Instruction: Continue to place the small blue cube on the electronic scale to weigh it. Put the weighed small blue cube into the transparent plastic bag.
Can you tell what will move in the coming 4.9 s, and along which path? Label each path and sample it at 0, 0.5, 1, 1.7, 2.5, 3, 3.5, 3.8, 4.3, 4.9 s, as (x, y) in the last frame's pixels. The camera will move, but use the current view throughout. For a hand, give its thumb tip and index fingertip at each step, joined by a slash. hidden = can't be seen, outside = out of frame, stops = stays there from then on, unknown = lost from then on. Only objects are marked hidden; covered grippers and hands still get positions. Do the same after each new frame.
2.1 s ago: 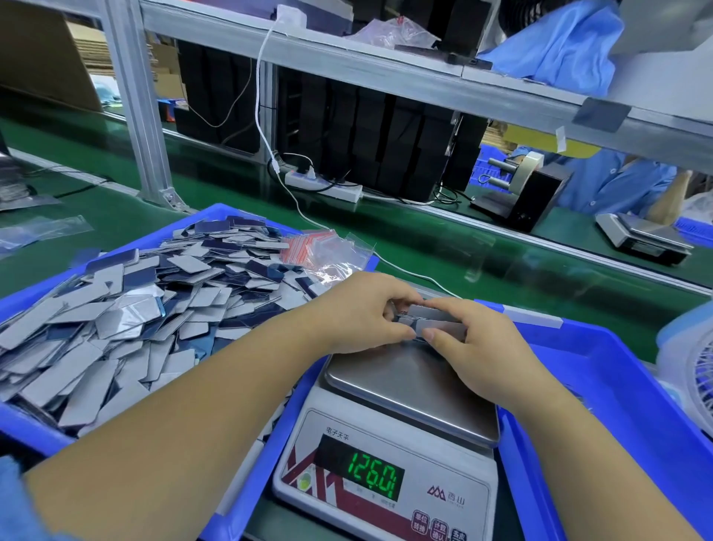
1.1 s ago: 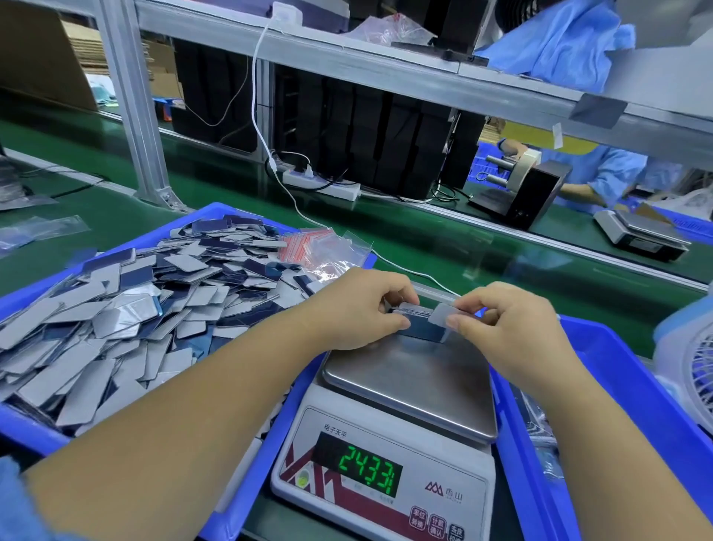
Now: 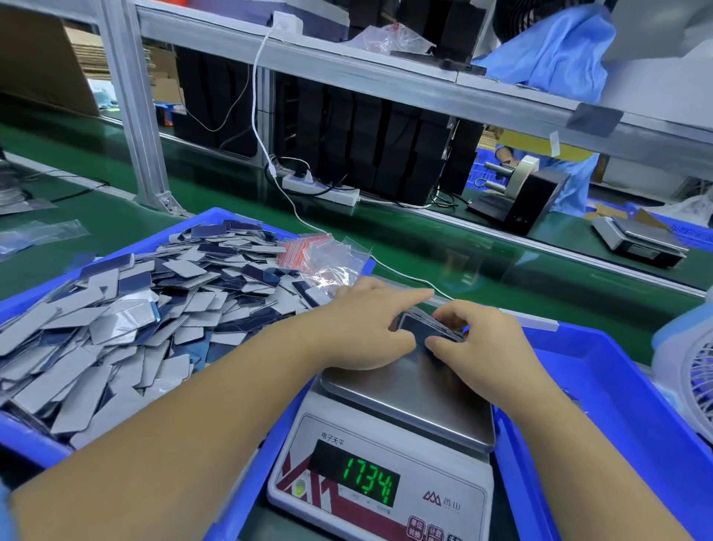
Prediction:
stack of small blue-grey plates: (428, 328) (441, 326) (426, 328) (421, 328) (464, 279) (442, 287) (455, 282) (450, 297) (429, 336) (434, 294)
small transparent zip bag: hidden hidden hidden (342, 267) (430, 276) (421, 296) (387, 270) (383, 260) (383, 273) (390, 273)
left hand: (402, 333)/(432, 286) (419, 356)/(432, 288) (339, 280)/(362, 271) (329, 281)/(340, 271) (411, 304)/(421, 278) (427, 325)/(429, 325) (414, 276)/(391, 304) (404, 288)/(408, 293) (411, 272)/(414, 288) (409, 274)/(391, 291)
right hand: (430, 340)/(427, 330) (427, 332)/(419, 316) (428, 335)/(423, 330) (420, 334)/(418, 328) (462, 288)/(452, 273) (441, 297)/(444, 273) (450, 289)/(461, 270) (446, 302)/(450, 291) (426, 342)/(426, 338) (433, 305)/(432, 294)

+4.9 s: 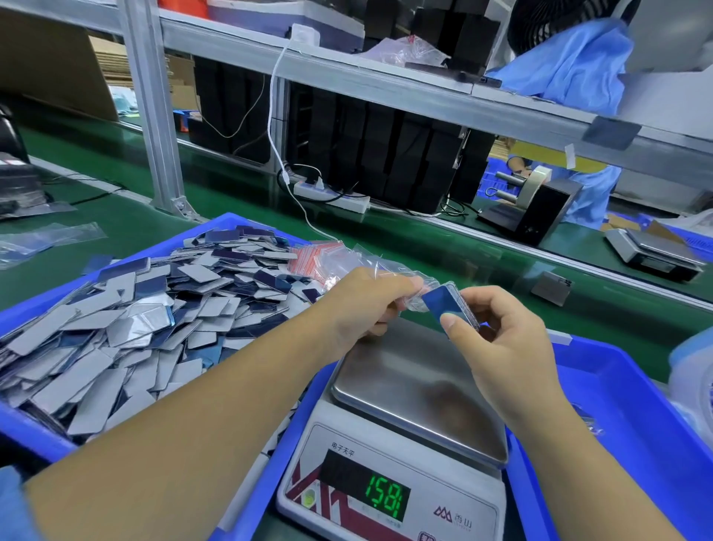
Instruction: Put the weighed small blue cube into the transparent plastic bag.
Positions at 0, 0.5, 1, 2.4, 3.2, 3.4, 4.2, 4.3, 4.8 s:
stack of small blue-grey plates: (448, 306) (444, 308) (434, 327) (405, 287) (431, 345) stops
small transparent zip bag: (403, 283) (410, 281) (405, 274) (405, 275) (430, 335) stops
left hand: (422, 285)/(404, 302) (432, 278)/(429, 309) (433, 305)/(441, 306) (444, 311)/(452, 302) (429, 332)/(447, 305) (431, 316)/(440, 306) (425, 311)/(419, 309) (424, 307)/(418, 307) (422, 302)/(422, 310)
right hand: (446, 317)/(446, 306) (437, 310)/(442, 305) (430, 331)/(425, 315) (450, 313)/(434, 300) (442, 320)/(460, 317) (452, 312)/(463, 299) (448, 321)/(456, 301) (452, 318)/(462, 298) (447, 319)/(467, 297)

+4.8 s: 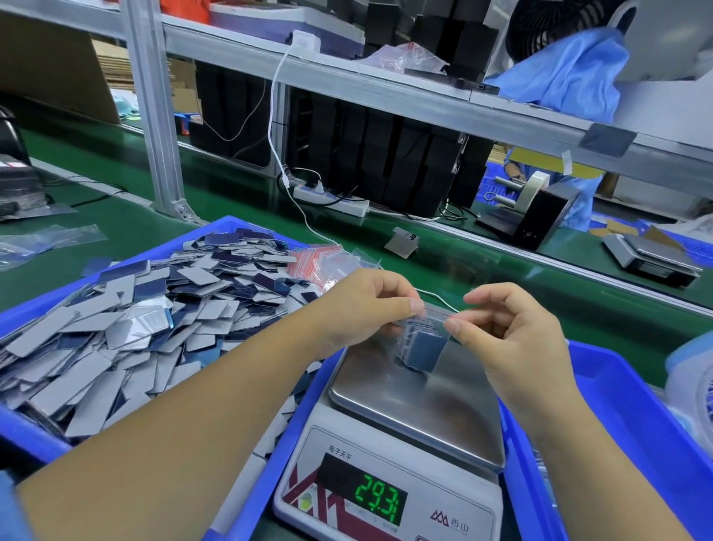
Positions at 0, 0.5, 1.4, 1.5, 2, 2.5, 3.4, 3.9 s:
stack of small blue-grey plates: (423, 349) (421, 352) (420, 355) (419, 355) (421, 358) (431, 359) (445, 379) (485, 370)
small transparent zip bag: (423, 338) (421, 342) (420, 346) (419, 346) (420, 350) (430, 349) (445, 372) (484, 362)
left hand: (419, 306)/(420, 314) (431, 319)/(429, 320) (427, 323)/(425, 324) (427, 324)/(426, 325) (428, 328)/(429, 328) (426, 323)/(427, 323) (432, 336)/(433, 346) (450, 340)/(461, 348)
right hand: (444, 323)/(464, 301) (443, 324)/(459, 303) (437, 330)/(451, 315) (438, 330)/(450, 316) (433, 334)/(445, 322) (444, 335)/(471, 328) (453, 335)/(457, 330) (484, 320)/(485, 315)

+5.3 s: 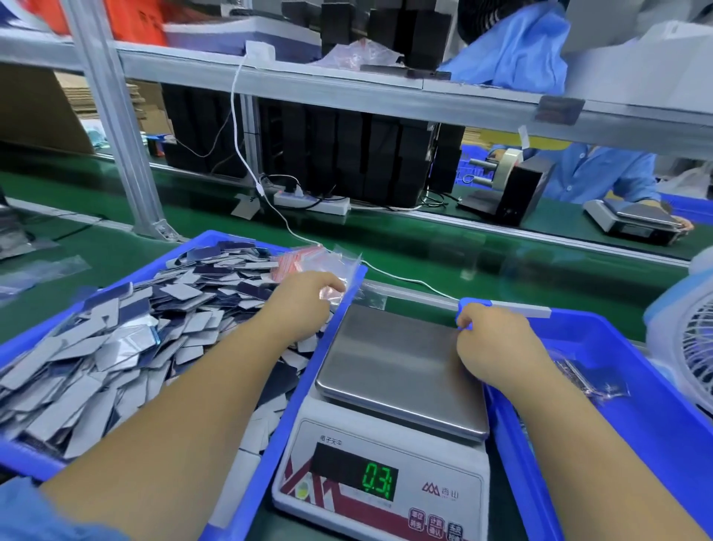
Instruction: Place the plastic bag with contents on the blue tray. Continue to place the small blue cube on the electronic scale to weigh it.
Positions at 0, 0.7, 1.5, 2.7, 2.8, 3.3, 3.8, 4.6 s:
handful of blue and white plates: hidden hidden hidden hidden hidden (290, 290) (299, 253) (405, 364)
left hand: (316, 297)/(345, 288) (299, 283)/(314, 268) (274, 353)/(297, 310) (295, 339)/(326, 319) (293, 335)/(325, 319) (293, 293)/(278, 298) (303, 259)/(304, 222) (397, 327)/(419, 310)
right hand: (477, 335)/(463, 327) (463, 333)/(447, 332) (459, 329)/(442, 329) (456, 328)/(441, 330) (457, 328)/(441, 330) (458, 329)/(441, 330) (457, 328)/(442, 327) (469, 320)/(451, 321)

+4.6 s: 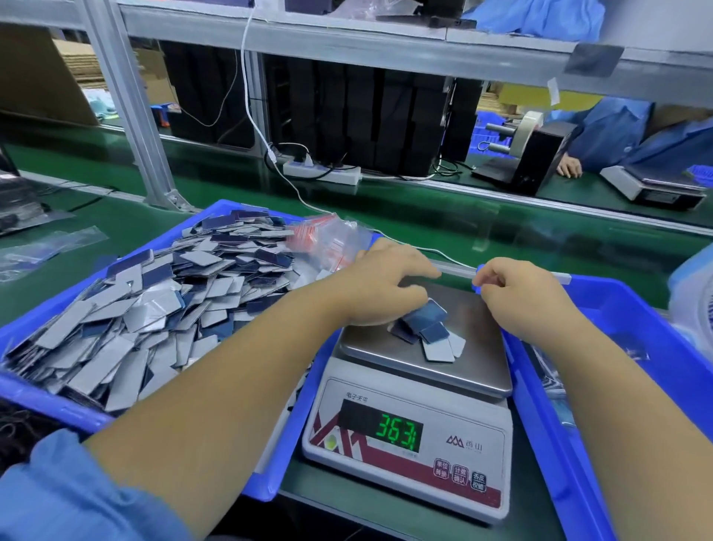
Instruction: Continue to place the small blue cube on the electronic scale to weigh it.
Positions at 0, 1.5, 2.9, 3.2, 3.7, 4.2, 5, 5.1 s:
few small blue plates: hidden hidden hidden (314, 269) (360, 246) (319, 318) (404, 292) (430, 313)
left hand: (420, 290)/(440, 274) (330, 317)/(332, 288) (304, 275)/(321, 258) (287, 256)/(310, 245) (332, 247)/(353, 225) (307, 317)/(314, 309) (400, 288)/(391, 291) (422, 306)/(417, 306)
right hand: (490, 285)/(472, 285) (427, 306)/(429, 292) (432, 305)/(430, 299) (433, 303)/(431, 299) (447, 289)/(446, 296) (445, 291)/(446, 300) (460, 279)/(459, 290) (468, 275)/(467, 285)

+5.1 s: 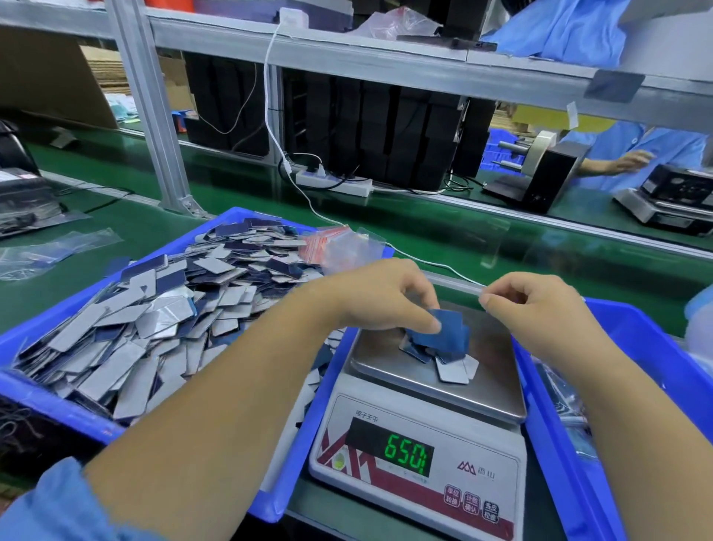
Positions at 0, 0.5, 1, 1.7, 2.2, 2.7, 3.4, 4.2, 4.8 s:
handful of blue and white plates: (443, 357) (443, 357) (443, 357) (443, 357) (449, 348) (451, 340) (460, 293) (450, 304) (456, 306)
few small blue plates: (443, 332) (437, 335) (437, 335) (437, 335) (447, 338) (448, 332) (457, 290) (447, 304) (453, 302)
left hand: (436, 325)/(431, 325) (375, 299)/(382, 297) (326, 360)/(328, 343) (378, 291)/(383, 294) (436, 371)/(431, 321) (442, 362)/(425, 319) (441, 306)/(458, 277) (434, 313)/(457, 287) (428, 300)/(458, 279)
right hand: (483, 294)/(482, 305) (471, 303)/(472, 315) (465, 307)/(466, 319) (451, 323)/(462, 323) (444, 373)/(454, 333) (439, 365)/(453, 334) (445, 320)/(470, 299) (439, 329)/(447, 298) (444, 326)/(447, 283)

